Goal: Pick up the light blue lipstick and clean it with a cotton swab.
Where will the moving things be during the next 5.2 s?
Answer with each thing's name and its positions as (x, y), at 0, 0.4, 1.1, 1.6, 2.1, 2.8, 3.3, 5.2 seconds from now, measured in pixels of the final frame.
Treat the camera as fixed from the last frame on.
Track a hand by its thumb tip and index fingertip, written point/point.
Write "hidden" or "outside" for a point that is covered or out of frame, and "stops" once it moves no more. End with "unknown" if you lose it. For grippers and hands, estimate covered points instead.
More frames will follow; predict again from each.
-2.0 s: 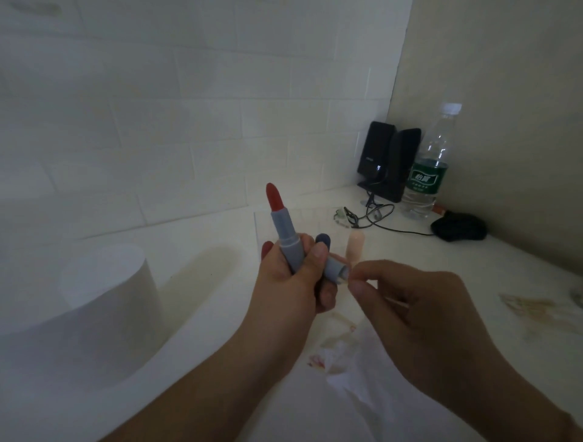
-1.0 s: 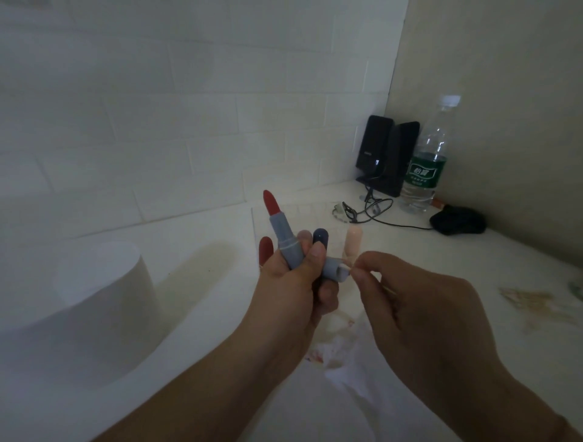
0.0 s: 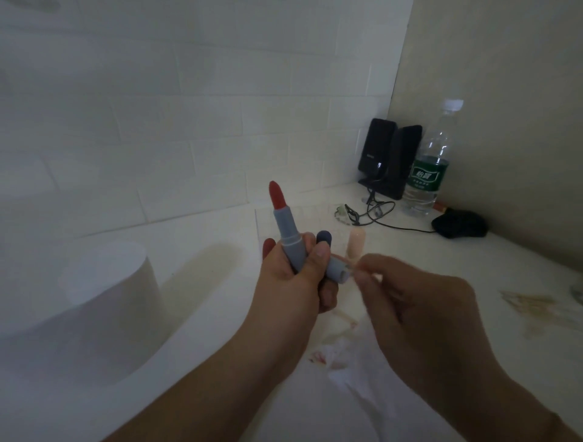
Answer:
light blue lipstick: (290, 237) (292, 237) (291, 236) (294, 238) (296, 238) (285, 249) (283, 247) hidden
wooden cotton swab: (373, 283) (381, 284) (388, 287) (382, 296) (381, 292) (392, 277) (395, 273) hidden
left hand: (326, 239)/(328, 262) (321, 243)/(324, 255) (323, 250)/(329, 249) (328, 252)/(331, 255) (326, 249)/(346, 255) (324, 236)/(318, 245) (330, 237)/(323, 255) unknown
right hand: (356, 278)/(350, 284) (360, 275)/(357, 287) (366, 273)/(356, 282) (353, 275)/(355, 290) (352, 277)/(352, 290) (372, 281)/(370, 283) (360, 270)/(372, 270) unknown

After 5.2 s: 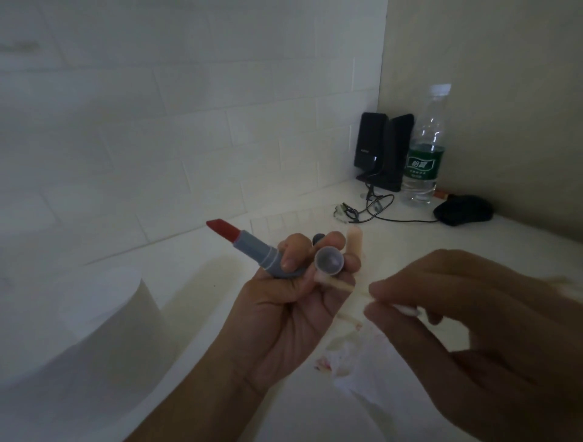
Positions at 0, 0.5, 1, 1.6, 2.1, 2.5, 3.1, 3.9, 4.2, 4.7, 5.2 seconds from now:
light blue lipstick: hidden hidden hidden (299, 265) (299, 262) (298, 260) (308, 262) (301, 261) (303, 263) (291, 258) (287, 256)
light blue lipstick cap: hidden hidden hidden (351, 298) (353, 299) (353, 299) (359, 311) (338, 312) (344, 312) (341, 299) (339, 293)
wooden cotton swab: hidden hidden hidden hidden (364, 297) (371, 294) (372, 303) hidden hidden (406, 246) hidden

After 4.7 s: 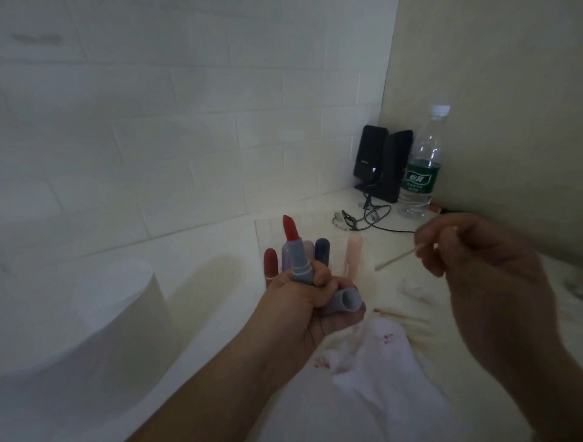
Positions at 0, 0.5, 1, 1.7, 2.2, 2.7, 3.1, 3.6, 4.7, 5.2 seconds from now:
light blue lipstick: (298, 260) (295, 257) (309, 259) (345, 252) (341, 261) (343, 264) (345, 269) (342, 267) (339, 263) (333, 277)
light blue lipstick cap: (343, 300) (342, 294) (353, 295) (418, 274) (420, 274) (404, 275) (403, 277) (409, 277) (398, 258) (378, 278)
left hand: (336, 287)/(330, 285) (338, 288)/(328, 283) (356, 291)/(377, 282) (349, 238)/(352, 239) (340, 260)/(345, 249) (338, 256)/(354, 255) (337, 258)/(348, 252) (341, 256)/(345, 254) (354, 259)/(353, 250) (344, 260)/(356, 255)
right hand: (431, 228)/(419, 241) (407, 300)/(397, 300) (343, 314)/(332, 278) (350, 292)/(374, 269) (344, 290)/(385, 273) (364, 265)/(362, 275) (364, 266)/(354, 280) (345, 277)/(372, 281) (380, 275)/(379, 246) (357, 295)/(356, 269)

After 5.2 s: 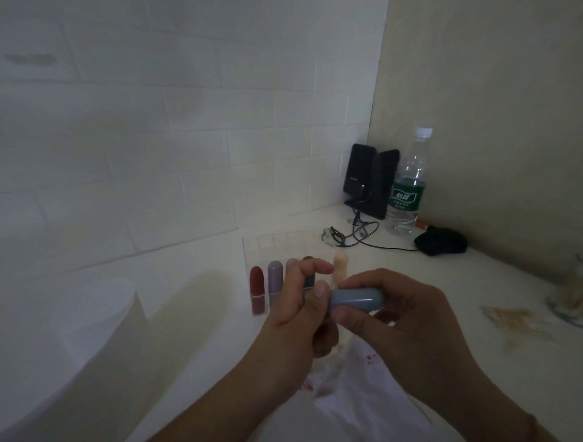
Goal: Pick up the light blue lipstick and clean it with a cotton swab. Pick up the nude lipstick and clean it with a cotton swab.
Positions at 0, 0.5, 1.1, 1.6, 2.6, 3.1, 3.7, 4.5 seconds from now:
light blue lipstick: (314, 298) (336, 258) (320, 281) (320, 281) hidden hidden hidden hidden
light blue lipstick cap: (358, 300) (360, 241) (325, 263) stops
nude lipstick: hidden (336, 282) (336, 282) (338, 272) (327, 297) (303, 276) (301, 271) (320, 276)
nude lipstick cap: hidden hidden (342, 262) (354, 241) (369, 272) (375, 283) (369, 301) hidden
left hand: (326, 282)/(338, 276) (291, 265)/(283, 256) (291, 259)/(285, 251) (338, 284)/(318, 259) (357, 310)/(349, 281) (298, 267)/(331, 273) (302, 269)/(331, 267) (303, 260)/(321, 250)
right hand: (336, 317)/(338, 290) (344, 260)/(358, 222) (324, 281)/(329, 240) (347, 245)/(344, 237) (352, 270)/(355, 275) (367, 290)/(361, 275) (366, 265)/(365, 260) (317, 303)/(323, 281)

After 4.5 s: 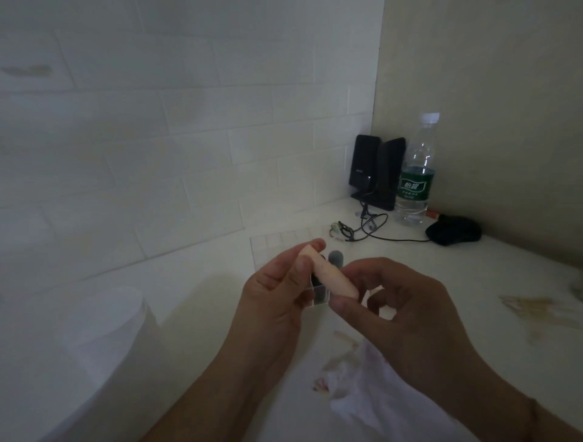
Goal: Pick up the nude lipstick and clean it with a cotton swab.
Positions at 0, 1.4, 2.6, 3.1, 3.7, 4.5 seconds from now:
nude lipstick: (330, 274) (325, 267) (344, 260) (349, 278) (356, 269) (369, 259)
stained white tissue: (376, 396) (376, 396) (371, 289) (372, 293) (352, 297) (367, 282)
left hand: (311, 259)/(330, 247) (314, 251)/(338, 244) (344, 299)/(378, 310) (349, 292)/(379, 324) (398, 302)/(367, 242) (386, 322)/(386, 277)
right hand: (328, 303)/(334, 279) (342, 287)/(326, 300) (357, 271)/(362, 250) (356, 280)/(346, 272) (335, 286)/(331, 268) (375, 273)/(353, 262)

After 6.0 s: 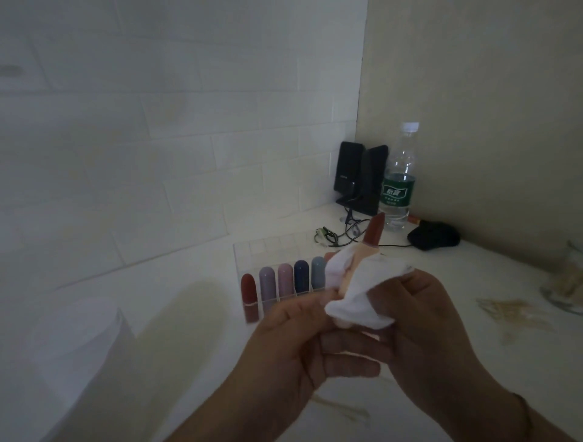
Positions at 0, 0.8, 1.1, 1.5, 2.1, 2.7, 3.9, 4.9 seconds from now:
nude lipstick: (356, 267) (355, 272) (350, 272) (355, 264) (335, 274) (346, 269) (307, 263) (311, 269)
stained white tissue: (363, 287) (368, 286) (357, 284) (359, 285) (339, 288) (365, 285) (400, 301) (362, 367)
left hand: (374, 308)/(389, 307) (366, 312)/(390, 315) (374, 318)/(369, 306) (366, 312)/(373, 299) (350, 305)/(332, 286) (360, 303)/(330, 292) (308, 285)/(327, 265) (313, 288)/(332, 272)
right hand: (372, 292)/(330, 278) (356, 291)/(327, 283) (346, 287)/(337, 284) (349, 278)/(325, 270) (326, 279)/(323, 274) (344, 293)/(346, 269) (406, 279)/(407, 274) (494, 295)/(478, 288)

